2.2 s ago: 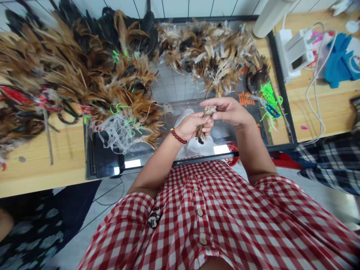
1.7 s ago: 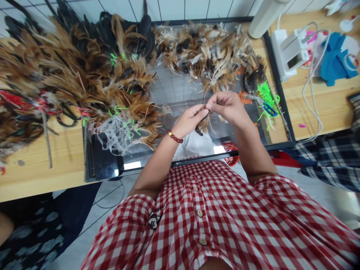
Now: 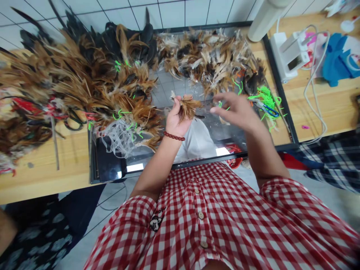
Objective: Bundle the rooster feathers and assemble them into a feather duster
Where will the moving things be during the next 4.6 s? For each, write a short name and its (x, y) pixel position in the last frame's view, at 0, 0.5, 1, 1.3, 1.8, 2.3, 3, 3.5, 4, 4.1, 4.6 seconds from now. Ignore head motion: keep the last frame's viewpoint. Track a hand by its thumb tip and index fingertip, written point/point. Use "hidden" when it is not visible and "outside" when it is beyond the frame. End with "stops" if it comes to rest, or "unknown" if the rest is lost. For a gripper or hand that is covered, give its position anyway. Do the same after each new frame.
small brown feather bundle: (187, 107) (180, 111) (192, 112) (192, 111) (200, 113) (210, 115) (208, 119) (210, 120) (205, 111) (205, 112) (204, 115)
neon green string: hidden hidden (256, 87) (311, 69) (264, 90) (234, 103) (225, 108) (223, 115) (208, 117) (205, 117) (206, 115)
left hand: (179, 94)/(186, 99) (172, 92)/(179, 98) (192, 95)/(192, 105) (192, 94)/(192, 106) (204, 104)/(203, 112) (221, 97)/(216, 109) (220, 104)/(212, 115) (223, 108)/(215, 116) (206, 108)/(205, 116) (205, 107)/(204, 116) (204, 114)/(205, 121)
right hand: (209, 110)/(210, 102) (226, 116)/(222, 117) (262, 88)/(258, 86) (312, 78)/(308, 71) (268, 92)/(269, 91) (250, 97)/(255, 95) (230, 102)/(234, 106) (238, 108)/(239, 96) (210, 117)/(208, 107) (205, 121)/(202, 117) (208, 111)/(205, 112)

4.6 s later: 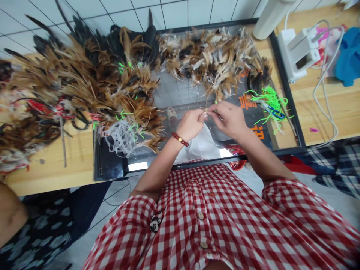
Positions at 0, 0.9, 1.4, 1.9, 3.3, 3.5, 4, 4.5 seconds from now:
small brown feather bundle: (205, 116) (204, 110) (203, 111) (197, 114) (201, 117) (201, 117) (200, 114) (198, 115)
neon green string: (206, 117) (206, 112) (205, 106) (203, 104) (201, 111) stops
left hand: (205, 116)/(206, 123) (201, 110)/(203, 117) (202, 107)/(203, 114) (200, 96)/(204, 103) (208, 112)/(205, 121) (208, 114)/(205, 122) (205, 109)/(203, 111) (202, 110)/(201, 112)
right hand: (208, 113)/(205, 113) (208, 119)/(209, 122) (205, 116)/(205, 118) (210, 108)/(206, 92) (204, 112)/(202, 113) (200, 114)/(203, 115) (205, 115)/(206, 111) (199, 118)/(205, 119)

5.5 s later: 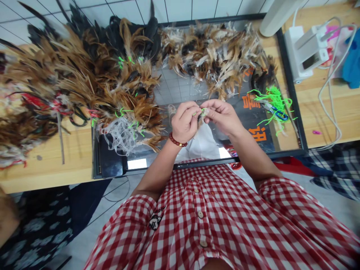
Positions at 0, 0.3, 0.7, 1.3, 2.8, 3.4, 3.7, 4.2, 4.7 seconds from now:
small brown feather bundle: (201, 119) (200, 118) (199, 123) (174, 130) (170, 125) stops
large rooster feather duster: (85, 67) (85, 67) (85, 67) (85, 67) outside outside outside outside outside
neon green string: (202, 111) (198, 112) (202, 113) (162, 135) (155, 143) hidden hidden hidden hidden
red binding string: (93, 113) (93, 113) (93, 113) (93, 113) (139, 79) (169, 79) (161, 71) (170, 75) (173, 75)
left hand: (197, 113)/(199, 110) (197, 111)/(199, 110) (196, 112)/(195, 116) (91, 123)/(99, 121) unknown
right hand: (205, 110)/(202, 108) (203, 111)/(203, 109) (214, 107)/(217, 111) (173, 135)/(179, 135) (152, 93)/(165, 78) (173, 88)/(183, 78) (181, 82)/(189, 84) (174, 81)/(188, 85) (186, 76)/(197, 79)

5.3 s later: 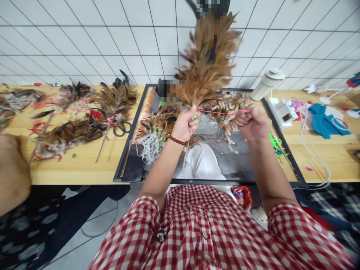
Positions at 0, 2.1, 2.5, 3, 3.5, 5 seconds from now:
large rooster feather duster: (206, 62) (195, 59) (199, 64) (198, 58) (185, 63) (181, 59)
red binding string: (220, 113) (213, 119) (204, 117) (205, 115) (206, 108) (215, 103)
left hand: (200, 101)/(200, 110) (193, 109)/(194, 114) (200, 112)/(200, 117) (192, 108)/(198, 115) (186, 106)/(194, 109) (192, 102)/(191, 112)

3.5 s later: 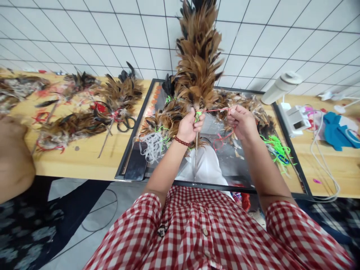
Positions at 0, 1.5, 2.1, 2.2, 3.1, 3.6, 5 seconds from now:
large rooster feather duster: (199, 60) (196, 55) (185, 55) (184, 55) (183, 55) (200, 55) (219, 58)
red binding string: (217, 110) (228, 107) (226, 109) (229, 109) (219, 142) (212, 124) (220, 112)
left hand: (194, 106)/(203, 110) (202, 103)/(200, 114) (198, 101)/(199, 111) (196, 100)/(200, 108) (193, 96)/(197, 109) (199, 102)/(198, 113) (200, 100)/(204, 115)
right hand: (228, 110)/(231, 115) (245, 101)/(247, 109) (249, 109)/(252, 112) (254, 110)/(255, 114) (195, 118)/(198, 120) (225, 113)/(221, 119) (230, 109)/(228, 115)

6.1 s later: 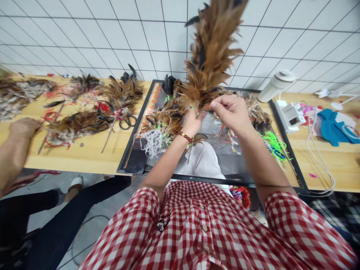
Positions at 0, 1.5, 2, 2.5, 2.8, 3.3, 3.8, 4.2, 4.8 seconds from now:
small brown feather bundle: (197, 140) (197, 140) (197, 140) (197, 140) (197, 140) (197, 128) (194, 117) (187, 113) hidden
large rooster feather duster: (209, 60) (225, 134) (155, 53) (148, 82) (164, 76) (182, 81) (183, 78) (178, 80) (240, 84)
neon green string: hidden hidden (186, 146) (186, 146) (186, 146) (195, 133) (194, 128) (186, 125) hidden
red binding string: (207, 110) (230, 99) (224, 110) (203, 159) (199, 155) (210, 163) (209, 164) (206, 159) hidden
left hand: (208, 114)/(199, 112) (172, 122)/(172, 119) (164, 87)/(158, 104) (161, 117)/(163, 129) (179, 115)/(179, 127) (178, 109)/(188, 125) (203, 129)/(196, 127) (197, 121)/(191, 128) (196, 132)/(198, 128)
right hand: (206, 103)/(211, 111) (256, 91)/(257, 96) (274, 123)/(271, 125) unknown

